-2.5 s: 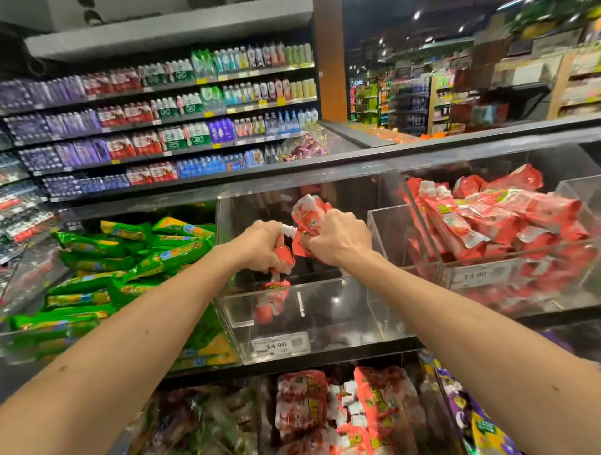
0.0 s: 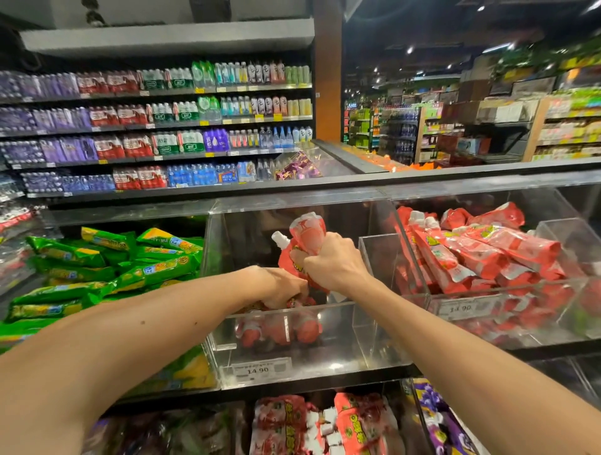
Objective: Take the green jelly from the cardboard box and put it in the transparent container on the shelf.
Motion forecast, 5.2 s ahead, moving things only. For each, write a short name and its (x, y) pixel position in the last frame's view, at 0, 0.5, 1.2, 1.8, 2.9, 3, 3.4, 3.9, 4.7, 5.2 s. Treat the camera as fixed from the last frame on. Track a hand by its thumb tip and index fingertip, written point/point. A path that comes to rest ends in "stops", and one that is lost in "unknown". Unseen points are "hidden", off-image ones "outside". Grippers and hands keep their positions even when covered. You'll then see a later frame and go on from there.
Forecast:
red jelly pouch: (309, 232) (319, 238) (304, 253) (335, 312) (325, 317) (325, 317) (325, 317) (325, 317) hidden hidden
red jelly pouch: (291, 259) (301, 273) (269, 292) (270, 294) (327, 276) (327, 273) (337, 277) (333, 280) hidden hidden
left hand: (287, 318)/(298, 306) (304, 253)/(307, 256) (272, 260)/(274, 250) (281, 261)/(278, 251) (315, 250)/(317, 241) (324, 250)/(319, 238) (328, 258)/(325, 242) (310, 250)/(313, 245) outside outside
right hand: (298, 254)/(312, 257) (293, 234)/(300, 261) (317, 266)/(321, 251) (330, 318)/(327, 309) (323, 256)/(321, 238) (324, 246)/(326, 232) (336, 254)/(335, 246) (324, 233)/(325, 232) outside unknown

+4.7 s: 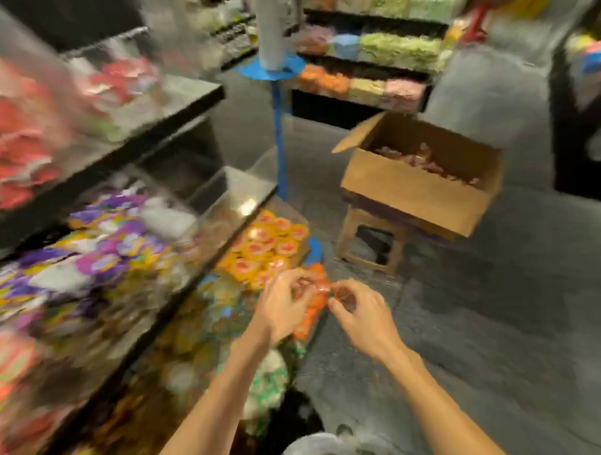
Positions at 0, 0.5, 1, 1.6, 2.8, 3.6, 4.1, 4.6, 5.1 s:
red jelly pouch: hidden hidden hidden hidden hidden (385, 164) (376, 169) (379, 162) (402, 139)
red jelly pouch: hidden hidden hidden hidden (384, 168) (388, 169) (381, 161) (379, 161) (391, 149)
left hand: (313, 293)/(317, 286) (419, 189)/(423, 184) (426, 161)/(424, 161) (390, 161)/(371, 160) (378, 163)/(377, 168) (386, 164)/(375, 167) (378, 158)/(373, 159) (379, 157)/(372, 157) (387, 145)/(381, 142)
right hand: (329, 303)/(329, 293) (450, 190)/(452, 191) (456, 166)/(456, 167) (402, 171)/(401, 175) (384, 162)/(387, 168) (388, 161)/(389, 163) (380, 167)/(381, 173) (378, 166)/(380, 165) (404, 142)/(405, 144)

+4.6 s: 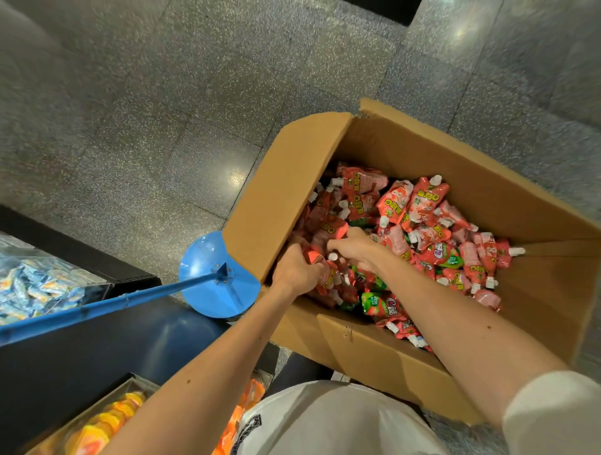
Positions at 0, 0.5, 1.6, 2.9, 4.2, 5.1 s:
red jelly pouch: (332, 235) (382, 217) hidden hidden hidden hidden
red jelly pouch: (324, 273) (348, 282) hidden hidden hidden hidden
left hand: (323, 261)/(308, 257) (338, 272)/(324, 252) unknown
right hand: (328, 249)/(332, 245) (385, 235)/(386, 230) unknown

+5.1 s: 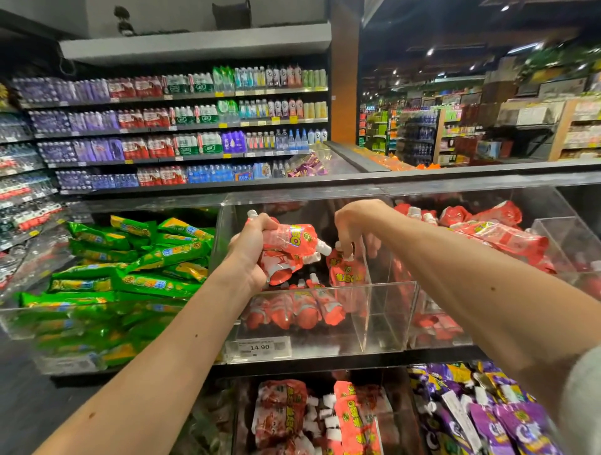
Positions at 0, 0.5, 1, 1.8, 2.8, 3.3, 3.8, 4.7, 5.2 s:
red jelly pouch: (280, 266) (283, 271) (322, 230) (284, 292) (245, 315) stops
red jelly pouch: (296, 239) (300, 243) (301, 212) (246, 241) (232, 251) (258, 230) (326, 256) (316, 322) (313, 321)
red jelly pouch: (263, 226) (268, 226) (280, 199) (218, 191) (201, 201) (224, 224) (273, 234) (278, 315) (278, 316)
left hand: (282, 228)/(281, 229) (287, 231)/(286, 233) (285, 205)/(295, 206) (245, 205)/(226, 184) (227, 216)/(209, 192) (237, 201)/(226, 202) (280, 218)/(269, 209) (279, 303)/(287, 294) (279, 269)/(286, 268)
right hand: (347, 259)/(357, 255) (338, 249)/(351, 243) (327, 213)/(324, 210) (300, 270)/(286, 275) (240, 308)/(247, 301) (267, 227)/(260, 235) (326, 247)/(331, 239) (296, 303)/(306, 295) (294, 280)/(314, 279)

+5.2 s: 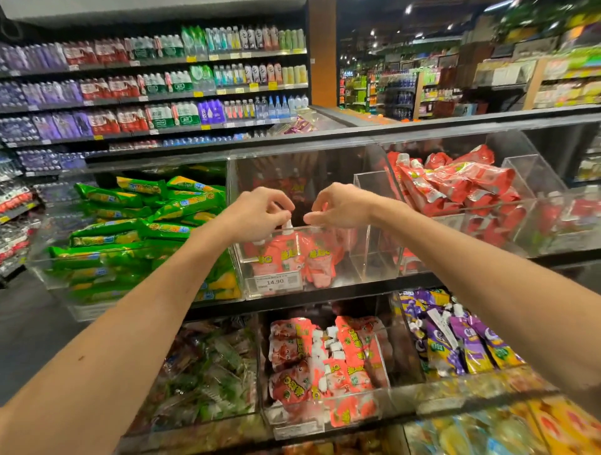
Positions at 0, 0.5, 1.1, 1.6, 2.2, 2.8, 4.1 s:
left hand: (290, 211)/(295, 211) (448, 436)/(452, 427) outside outside outside outside outside
right hand: (304, 219)/(320, 220) outside outside outside outside outside outside

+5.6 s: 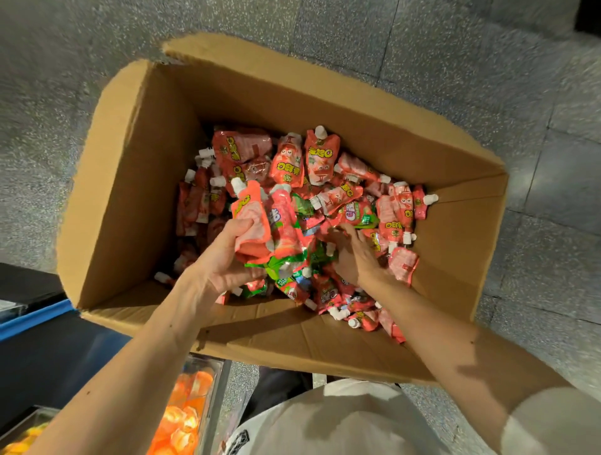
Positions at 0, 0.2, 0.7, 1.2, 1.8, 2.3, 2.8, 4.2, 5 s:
red jelly pouch: (252, 220) (242, 225) (232, 246) (228, 247) hidden hidden hidden hidden hidden
red and green jelly pouch bunch: (285, 235) (278, 236) (269, 258) (278, 259) outside hidden hidden hidden hidden
red and green jelly pouch: hidden hidden (315, 241) (329, 244) outside hidden hidden hidden hidden
left hand: (256, 227)/(278, 229) (248, 227)/(273, 230) (239, 258)/(270, 242) (247, 250)/(263, 247) unknown
right hand: (328, 261)/(336, 239) (338, 263)/(332, 245) (350, 253)/(324, 222) (341, 222)/(335, 218) unknown

